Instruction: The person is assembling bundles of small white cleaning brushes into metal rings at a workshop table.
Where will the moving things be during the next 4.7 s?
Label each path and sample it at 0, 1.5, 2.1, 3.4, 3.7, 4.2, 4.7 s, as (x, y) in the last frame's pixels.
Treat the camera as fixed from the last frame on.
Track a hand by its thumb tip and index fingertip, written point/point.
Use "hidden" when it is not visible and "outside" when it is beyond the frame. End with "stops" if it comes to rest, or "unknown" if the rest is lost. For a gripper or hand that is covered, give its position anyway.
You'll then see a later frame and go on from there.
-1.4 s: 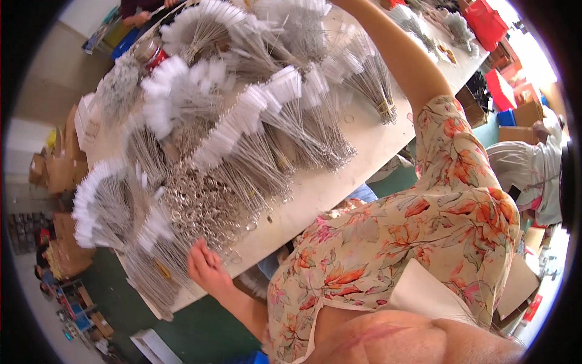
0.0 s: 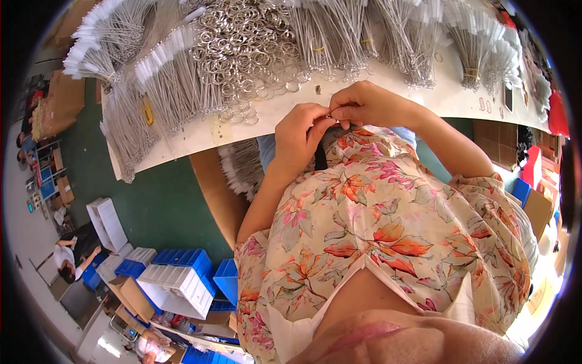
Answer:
white wire brush bundle with metal ring: (335, 120) (344, 87) (277, 81) (354, 94) stops
left hand: (333, 119)/(327, 105) (289, 78)/(293, 69) (272, 88)/(265, 57) (118, 127)/(118, 130) (102, 97)/(104, 98) (167, 78)/(169, 83) (146, 86)/(148, 74)
right hand: (342, 115)/(342, 116) (311, 97)/(300, 92) (295, 68)/(283, 80) (322, 10)/(325, 7) (337, 4)/(347, 2) (451, 19)/(446, 18) (454, 18)/(453, 18)

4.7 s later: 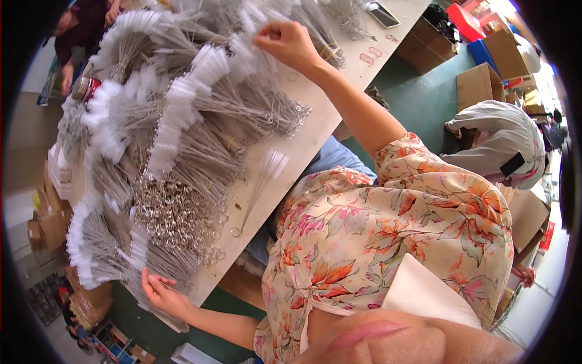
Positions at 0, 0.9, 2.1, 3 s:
white wire brush bundle with metal ring: (249, 41) (181, 108) (244, 223) (244, 233)
left hand: (149, 276)/(144, 267) (189, 187)/(186, 172) (238, 229)/(224, 223) (207, 252)/(203, 244)
right hand: (264, 37)/(267, 35) (191, 119)/(183, 126) (241, 218)/(250, 219) (224, 238)/(227, 240)

